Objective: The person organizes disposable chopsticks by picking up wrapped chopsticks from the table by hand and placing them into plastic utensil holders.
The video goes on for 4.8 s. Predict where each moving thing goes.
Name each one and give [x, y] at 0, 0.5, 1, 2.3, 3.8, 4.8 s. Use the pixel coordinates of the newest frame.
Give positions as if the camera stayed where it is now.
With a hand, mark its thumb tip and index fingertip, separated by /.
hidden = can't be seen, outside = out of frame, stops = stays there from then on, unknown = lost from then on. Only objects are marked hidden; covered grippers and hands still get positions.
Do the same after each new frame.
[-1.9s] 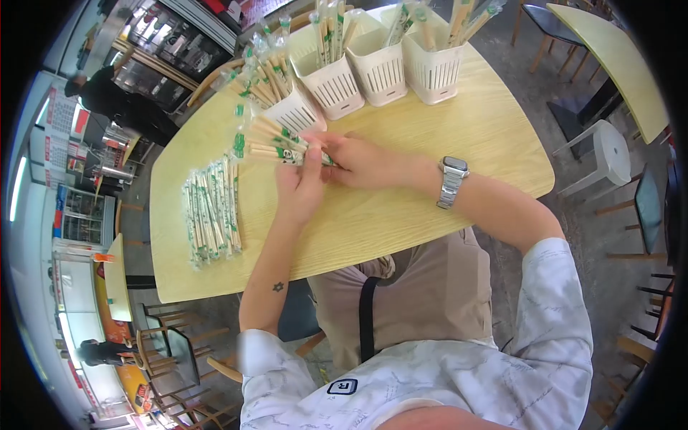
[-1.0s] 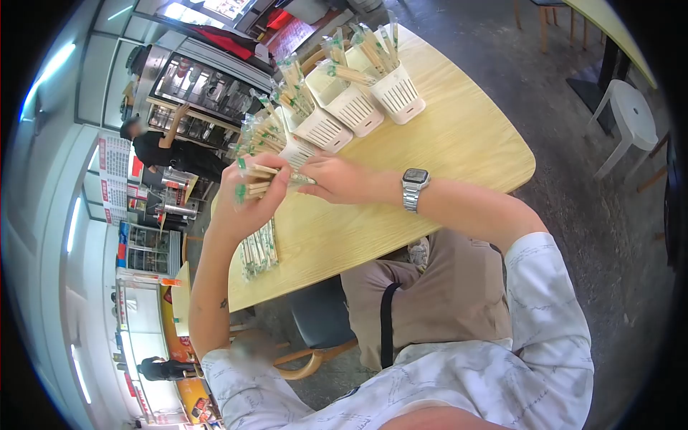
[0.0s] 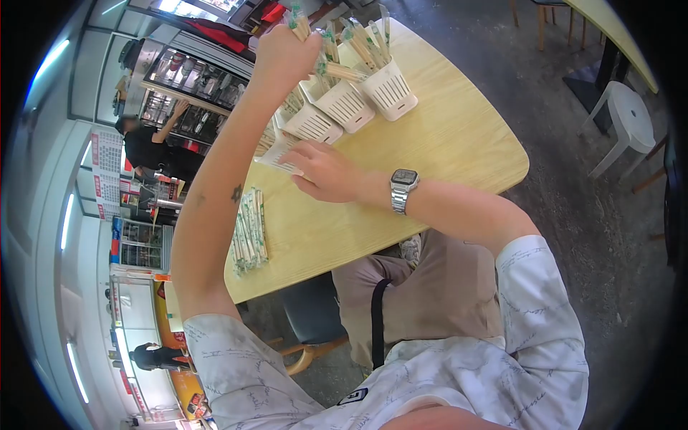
bundle of wrapped chopsticks: hidden hidden [254, 227] [230, 201] [285, 159] [283, 162]
left hand: [316, 37]/[304, 51] [304, 64]/[303, 65] [256, 215]/[244, 214] [243, 204]/[248, 191] [293, 172]/[301, 159] [291, 173]/[295, 161]
right hand: [298, 178]/[285, 162] [300, 186]/[288, 177] [302, 188]/[287, 181] [291, 206]/[283, 190] [309, 192]/[316, 183] [309, 196]/[312, 183]

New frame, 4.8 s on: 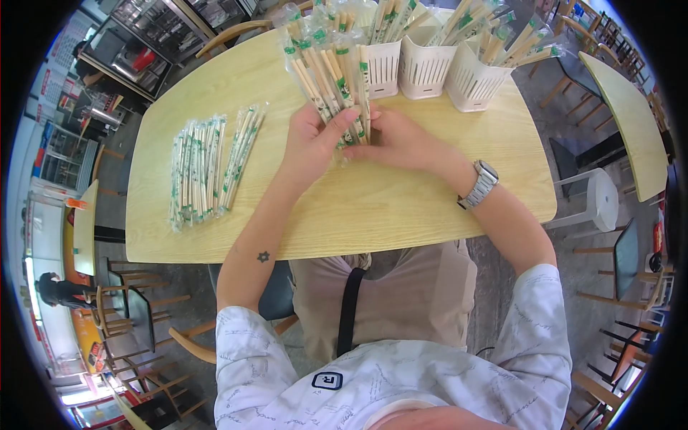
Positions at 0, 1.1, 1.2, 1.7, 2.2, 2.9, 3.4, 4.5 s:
bundle of wrapped chopsticks: [334, 91] [347, 96] [386, 110] [460, 129] [520, 6] [486, 24] hidden hidden
left hand: [353, 111]/[360, 99] [351, 123]/[350, 111] [368, 138]/[366, 117] [390, 169]/[380, 116] [378, 147]/[372, 112] [382, 152]/[383, 130] [365, 148]/[366, 138] [239, 157]/[226, 153]
right hand: [348, 152]/[352, 135] [374, 133]/[364, 85] [375, 141]/[359, 87] [454, 116]/[442, 110] outside [526, 43]/[512, 29] [489, 77]/[489, 39] [367, 148]/[359, 142]

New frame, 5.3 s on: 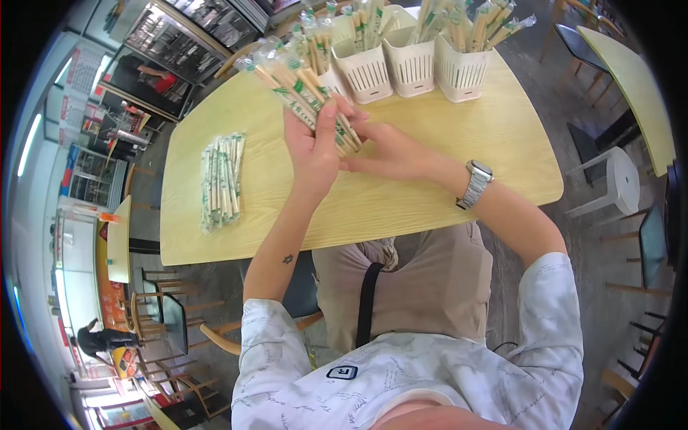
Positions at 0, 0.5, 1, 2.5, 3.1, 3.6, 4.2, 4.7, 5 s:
bundle of wrapped chopsticks: [306, 100] [326, 119] [317, 130] [306, 124] [298, 121] [320, 119] [317, 117] [330, 122] [329, 124]
left hand: [326, 107]/[330, 96] [352, 129]/[355, 112] [353, 130]/[352, 121] [334, 114]/[347, 114] [322, 109]/[339, 109] [348, 115]/[354, 112] [332, 111]/[340, 128] [347, 123]/[348, 125] [351, 127]/[353, 128]
right hand: [344, 165]/[338, 133] [355, 171]/[347, 128] [350, 174]/[363, 149] [352, 171]/[368, 148] [349, 168]/[356, 145] [348, 172]/[362, 153] [353, 170]/[350, 156] [351, 175]/[358, 161] [353, 172]/[369, 157]

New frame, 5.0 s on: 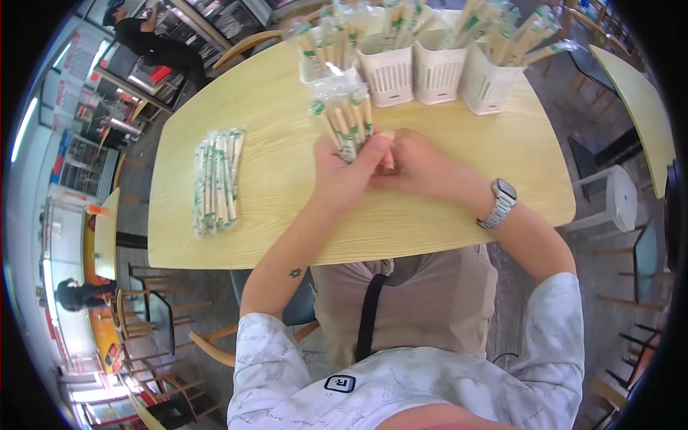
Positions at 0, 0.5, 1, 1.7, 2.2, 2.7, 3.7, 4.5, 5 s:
bundle of wrapped chopsticks: [349, 129] [320, 148] [321, 158] [325, 120] [351, 122] [349, 115] [348, 121] [316, 153] [321, 157]
left hand: [379, 135]/[379, 137] [367, 140]/[373, 137] [376, 146]/[367, 135] [359, 123]/[362, 134] [387, 136]/[386, 123] [367, 124]/[369, 99] [378, 137]/[364, 108] [372, 139]/[358, 131] [379, 149]/[368, 147]
right hand: [373, 185]/[390, 169] [372, 180]/[385, 160] [378, 172]/[386, 159] [368, 186]/[370, 158] [367, 175]/[363, 160] [370, 169]/[365, 134] [372, 184]/[378, 162] [365, 188]/[381, 167] [366, 192]/[379, 176]

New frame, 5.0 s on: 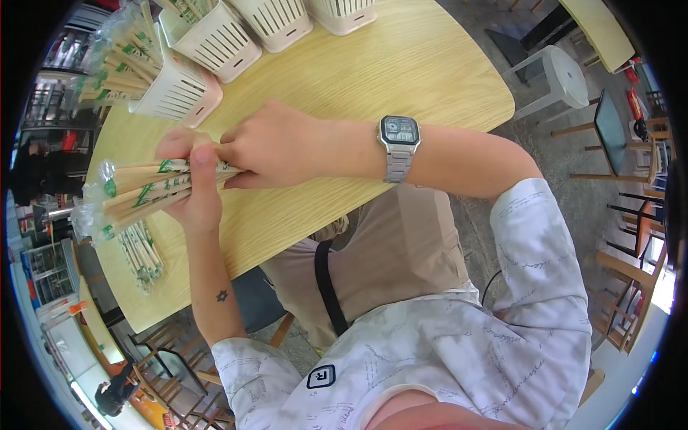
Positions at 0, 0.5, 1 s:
bundle of wrapped chopsticks: [161, 185] [165, 202] [162, 204]
left hand: [202, 146]/[198, 146] [209, 154]/[214, 159] [206, 156]/[216, 163]

